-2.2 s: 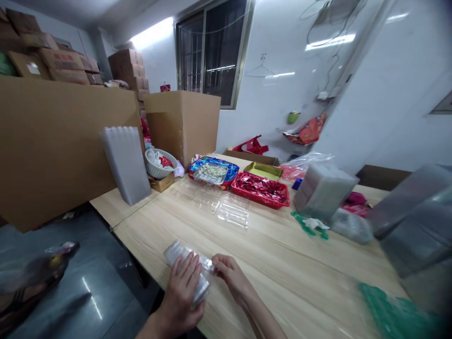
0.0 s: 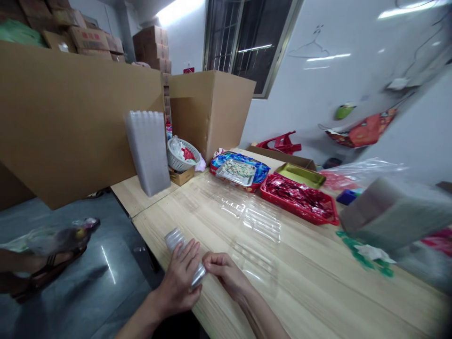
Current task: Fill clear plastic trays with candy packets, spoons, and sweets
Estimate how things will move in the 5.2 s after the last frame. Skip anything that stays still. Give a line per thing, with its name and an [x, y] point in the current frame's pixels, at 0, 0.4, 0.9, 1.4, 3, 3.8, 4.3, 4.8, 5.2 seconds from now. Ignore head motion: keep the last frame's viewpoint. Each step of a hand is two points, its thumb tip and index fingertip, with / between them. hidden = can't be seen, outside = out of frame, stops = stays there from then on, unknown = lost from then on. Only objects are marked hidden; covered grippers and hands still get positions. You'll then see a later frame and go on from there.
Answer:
small stack of clear plastic trays: [185, 256] [184, 259] [195, 261] [199, 266] hidden [192, 269] [187, 274] [186, 274] [181, 276]
clear plastic tray: hidden hidden hidden hidden [187, 207] [179, 219] stops
clear plastic tray: hidden hidden hidden hidden hidden hidden [204, 261] [199, 245] [199, 245]
left hand: [192, 281]/[204, 254] [191, 281]/[202, 257] [205, 286]/[215, 261] [209, 294]/[217, 266] unknown
right hand: [204, 265]/[207, 271] [227, 233]/[230, 240] [216, 267]/[218, 274] [219, 271]/[224, 281] [187, 211]/[191, 216] [214, 277]/[217, 286] [224, 254]/[222, 260] [216, 253]/[217, 254] [201, 286]/[202, 299]

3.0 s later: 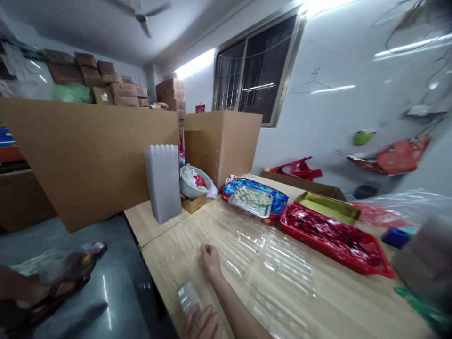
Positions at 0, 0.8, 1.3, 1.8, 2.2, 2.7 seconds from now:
small stack of clear plastic trays: hidden [203, 321] [197, 327] [195, 327] [189, 330] [181, 334]
clear plastic tray: [198, 238] [189, 252] stops
clear plastic tray: hidden hidden [218, 312] [212, 288] stops
right hand: [198, 243]/[202, 250] [229, 337]/outside [241, 305]/[239, 312] [231, 302]/[233, 303] outside outside

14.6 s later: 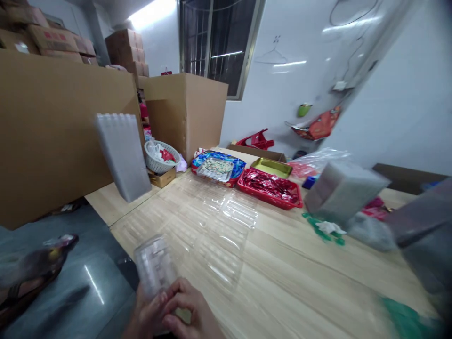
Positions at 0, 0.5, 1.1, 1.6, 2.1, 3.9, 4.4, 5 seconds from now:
small stack of clear plastic trays: [157, 271] [184, 275] [185, 276] [190, 279] [193, 285] hidden hidden [140, 291]
clear plastic tray: hidden hidden hidden hidden hidden hidden [379, 226] [202, 295]
right hand: [163, 321]/[162, 324] [200, 300]/[195, 309] [210, 289]/[209, 306] [208, 284]/[208, 296] [208, 283]/[211, 296] unknown

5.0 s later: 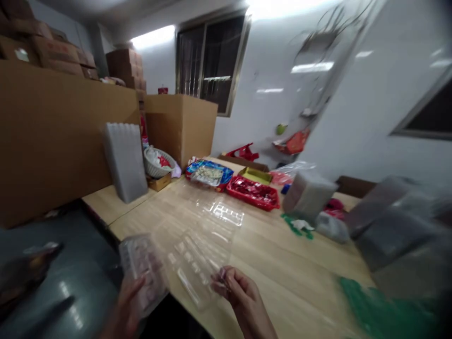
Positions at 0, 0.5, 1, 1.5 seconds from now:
small stack of clear plastic trays: [143, 273] [145, 281] [187, 255] [221, 240]
clear plastic tray: [198, 268] [201, 280] [210, 262] hidden
left hand: [145, 267]/[146, 258] [147, 278]/[144, 266] [196, 258]/[190, 248] [238, 251]/[226, 235]
right hand: [228, 275]/[226, 281] [217, 277]/[216, 277] [204, 277]/[201, 275] [229, 263]/[230, 268]

